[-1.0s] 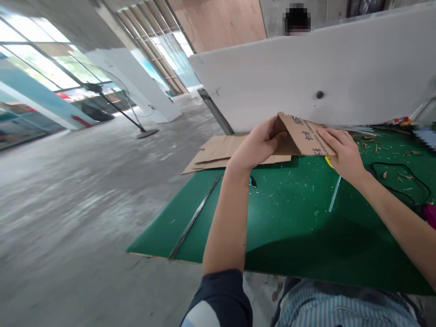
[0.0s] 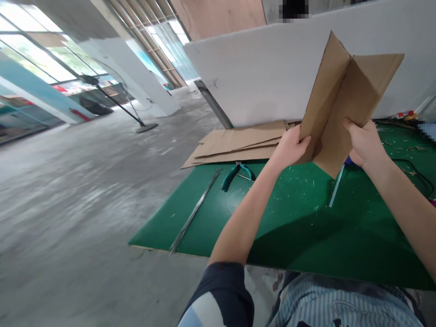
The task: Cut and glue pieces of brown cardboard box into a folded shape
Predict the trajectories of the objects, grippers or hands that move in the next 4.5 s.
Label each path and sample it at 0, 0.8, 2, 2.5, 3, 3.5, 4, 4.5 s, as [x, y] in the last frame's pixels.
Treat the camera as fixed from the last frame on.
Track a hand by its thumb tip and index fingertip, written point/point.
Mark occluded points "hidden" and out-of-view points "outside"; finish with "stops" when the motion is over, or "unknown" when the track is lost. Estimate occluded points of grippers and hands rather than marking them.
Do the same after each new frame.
folded cardboard corner piece: [343, 104] [337, 116] [336, 116] [337, 117] [337, 115] [337, 109] [311, 124] [308, 121]
left hand: [309, 137]/[313, 130] [309, 140]/[314, 134] [309, 140]/[314, 134] [311, 141]/[314, 137] [312, 142]/[317, 138] [309, 143]/[311, 137] [305, 153]/[305, 145] [302, 148]/[300, 146]
right hand: [340, 119]/[343, 111] [339, 128]/[340, 114] [338, 129]/[338, 124] [340, 127]/[339, 121] [341, 126]/[340, 120] [338, 127]/[337, 123] [319, 142]/[322, 133] [322, 149]/[321, 145]

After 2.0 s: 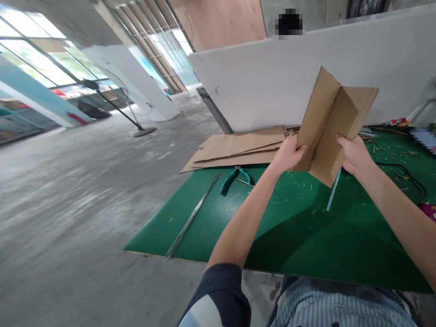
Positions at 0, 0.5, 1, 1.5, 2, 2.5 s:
folded cardboard corner piece: [332, 124] [332, 124] [332, 123] [332, 117] [308, 131] [306, 127]
left hand: [307, 146]/[311, 140] [308, 147]/[312, 143] [309, 148]/[314, 144] [307, 149]/[309, 143] [303, 158]/[303, 150] [300, 153]/[298, 151]
right hand: [334, 136]/[334, 131] [335, 133]/[335, 128] [336, 133]/[336, 127] [334, 134]/[333, 129] [316, 148]/[319, 139] [319, 154]/[318, 150]

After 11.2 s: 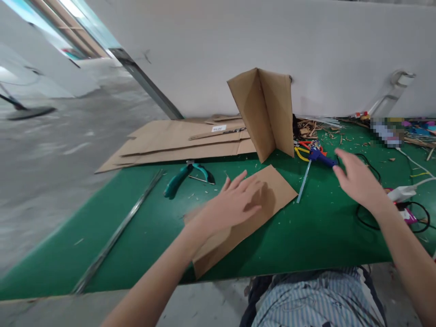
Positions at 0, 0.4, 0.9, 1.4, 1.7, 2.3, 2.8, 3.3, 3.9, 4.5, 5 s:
flat rectangular cardboard piece: [242, 216] [257, 210] [257, 206] [262, 197] [264, 195] [261, 194] stops
blue hot glue gun: [321, 157] [320, 158] [335, 153] stops
slim metal craft knife: hidden hidden hidden hidden hidden hidden hidden hidden [332, 119] [274, 164] [268, 166]
left hand: [260, 203]/[264, 185] [278, 197]/[279, 183] [278, 193]/[277, 179] [282, 184]/[280, 170] [282, 181]/[279, 170] [286, 194]/[281, 177] [285, 192]/[280, 174] [285, 191]/[281, 173] [283, 188]/[277, 176] [279, 186]/[276, 188] [280, 187]/[275, 189]

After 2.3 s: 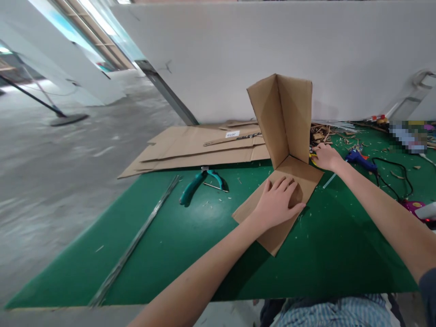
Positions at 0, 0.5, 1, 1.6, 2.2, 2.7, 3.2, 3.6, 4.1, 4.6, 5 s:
slim metal craft knife: hidden hidden hidden [354, 123] [290, 170] [285, 172] [280, 172] stops
left hand: [305, 204]/[298, 184] [303, 201]/[297, 181] [304, 200]/[298, 179] [302, 197]/[293, 183] [297, 194]/[293, 195] [298, 195]/[291, 196] [296, 196]/[291, 192] [294, 197]/[289, 192] [293, 196]/[288, 189] stops
right hand: [313, 157]/[313, 151] [322, 156]/[317, 151] [311, 152]/[310, 150] [349, 133]/[343, 131] [299, 173]/[307, 178] [295, 177]/[294, 175] [294, 181]/[284, 170] stops

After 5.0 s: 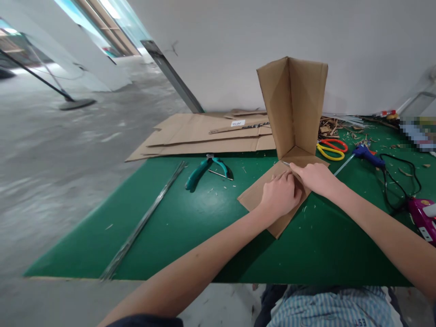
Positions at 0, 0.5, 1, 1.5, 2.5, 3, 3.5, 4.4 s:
slim metal craft knife: [287, 164] [288, 165] [289, 166] [290, 166] [296, 170] [298, 172] [302, 174] [305, 176]
right hand: [303, 174]/[292, 164] [306, 175]/[294, 166] [307, 175]/[295, 166] [308, 176]/[295, 167] [317, 182]/[300, 169] [322, 186]/[303, 171] [325, 187]/[306, 174] [331, 190]/[309, 176]

